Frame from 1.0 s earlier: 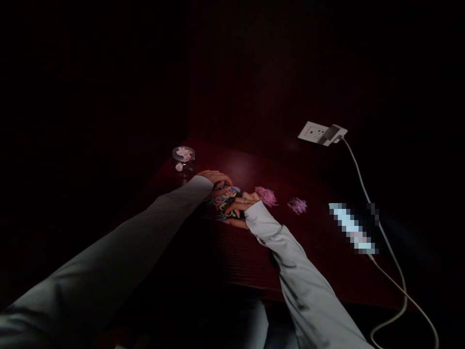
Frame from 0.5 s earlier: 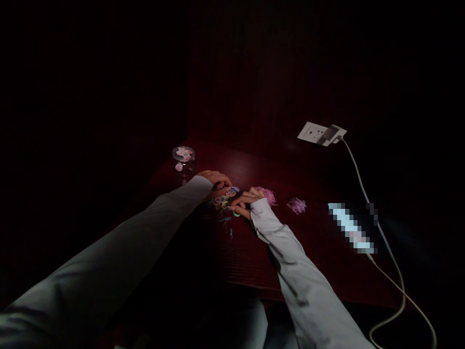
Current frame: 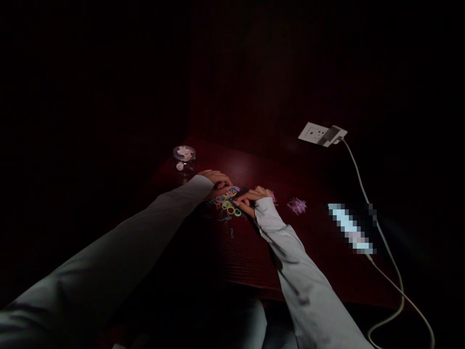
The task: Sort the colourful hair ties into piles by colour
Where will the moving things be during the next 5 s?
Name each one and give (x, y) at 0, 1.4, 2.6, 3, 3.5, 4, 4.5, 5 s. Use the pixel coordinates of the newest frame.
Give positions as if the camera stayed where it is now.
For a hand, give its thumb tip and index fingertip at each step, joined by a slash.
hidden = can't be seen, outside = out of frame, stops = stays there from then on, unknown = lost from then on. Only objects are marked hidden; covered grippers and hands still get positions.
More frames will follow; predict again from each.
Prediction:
thin blue hair tie: (235, 202) (268, 214) (268, 214) (268, 214) hidden hidden hidden hidden
thin blue hair tie: (232, 234) (232, 234) (231, 236) (272, 211) (268, 214) hidden hidden hidden
left hand: (228, 187)/(230, 188) (226, 186)/(225, 187) (222, 178)/(217, 182) (225, 183)/(219, 187) (230, 194)/(228, 196) stops
right hand: (234, 199)/(236, 203) (279, 206)/(277, 205) (233, 233)/(234, 233) (274, 210)/(274, 213) (268, 212)/(269, 213) (229, 217)/(229, 216) (236, 212)/(237, 213) (229, 228)/(231, 223)

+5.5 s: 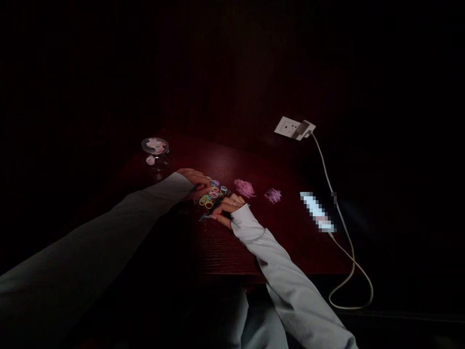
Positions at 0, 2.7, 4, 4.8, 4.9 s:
thin blue hair tie: (204, 218) (236, 202) (246, 203) stops
right hand: (211, 215)/(211, 215) (238, 200)/(238, 202) (247, 202)/(248, 203) (249, 198)/(248, 200) (244, 195)/(243, 195)

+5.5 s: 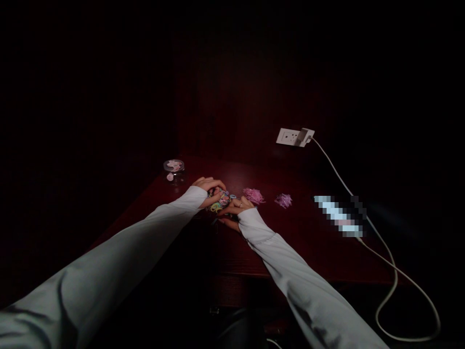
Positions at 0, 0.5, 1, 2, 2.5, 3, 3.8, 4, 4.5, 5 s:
thin blue hair tie: (216, 220) (217, 220) (232, 203) (232, 200) (265, 196) (253, 208) hidden hidden hidden hidden
left hand: (220, 193)/(223, 191) (221, 195)/(223, 194) (231, 202)/(226, 205) (228, 198)/(224, 201) (225, 194)/(220, 198) (225, 195)/(220, 199) (224, 196)/(220, 200) (223, 196)/(219, 200) (222, 193)/(218, 198) (225, 196)/(219, 201)
right hand: (218, 220)/(217, 215) (217, 218)/(219, 216) (232, 202)/(233, 204) (231, 200)/(232, 203) (266, 194)/(267, 199) (254, 204)/(256, 205) (247, 211)/(246, 208) (250, 211)/(249, 210) (219, 221)/(220, 215) (219, 219)/(222, 217)

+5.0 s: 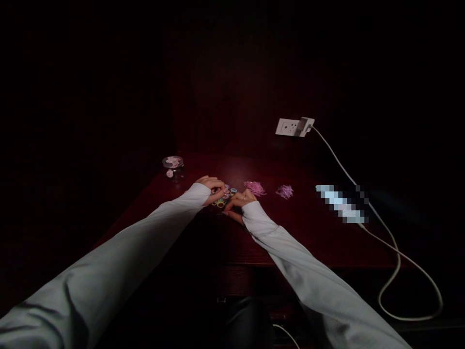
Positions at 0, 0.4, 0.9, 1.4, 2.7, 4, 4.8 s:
thin blue hair tie: (222, 213) (233, 197) (234, 194) (243, 195) hidden hidden hidden
right hand: (221, 212)/(223, 211) (234, 197)/(234, 198) (236, 192)/(236, 194) (245, 194)/(246, 195) (228, 203)/(228, 199) (222, 211)/(225, 208) (222, 212)/(225, 210)

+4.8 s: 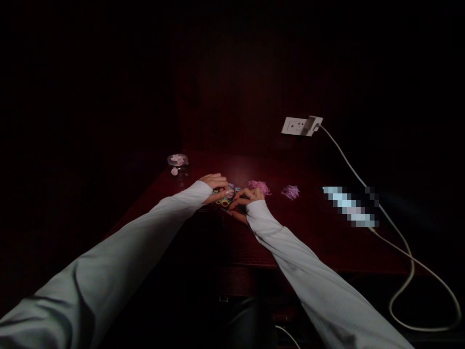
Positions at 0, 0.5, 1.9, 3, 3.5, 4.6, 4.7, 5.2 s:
thin blue hair tie: (227, 211) (236, 200) (267, 197) hidden hidden hidden hidden hidden
thin blue hair tie: hidden hidden hidden hidden (242, 199) (246, 204) (247, 205) (248, 207)
left hand: (231, 191)/(224, 194) (231, 191)/(227, 195) (232, 193)/(227, 196) (233, 201)/(236, 201) (233, 197)/(234, 198) stops
right hand: (226, 210)/(229, 209) (237, 199)/(238, 201) (269, 196)/(270, 196) (249, 195)/(243, 193) (242, 196)/(245, 194) (247, 197)/(249, 199) (247, 196)/(249, 199) (258, 195)/(260, 198)

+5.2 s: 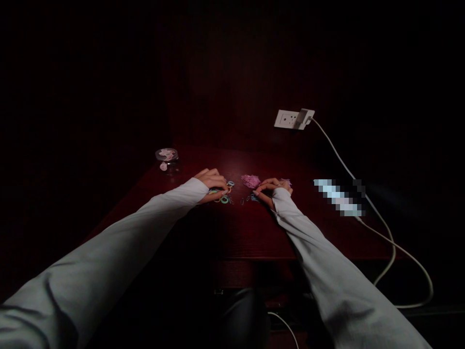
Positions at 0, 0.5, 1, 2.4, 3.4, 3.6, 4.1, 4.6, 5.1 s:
thin blue hair tie: (243, 202) (243, 202) (243, 201) (249, 204) (255, 203) (256, 200) (256, 200) hidden hidden
left hand: (227, 192)/(227, 193) (228, 192)/(228, 194) (228, 192)/(228, 194) (228, 192)/(227, 195) (228, 192)/(227, 195) (228, 193)/(227, 195) (223, 185)/(222, 187) (220, 182)/(218, 184) (226, 189)/(224, 190)
right hand: (253, 188)/(254, 191) (253, 196)/(247, 195) (249, 199)/(246, 198) (260, 193)/(251, 197) (261, 193)/(255, 201) (264, 190)/(256, 195) (263, 192)/(254, 191) (228, 204)/(231, 198) (232, 202)/(235, 197)

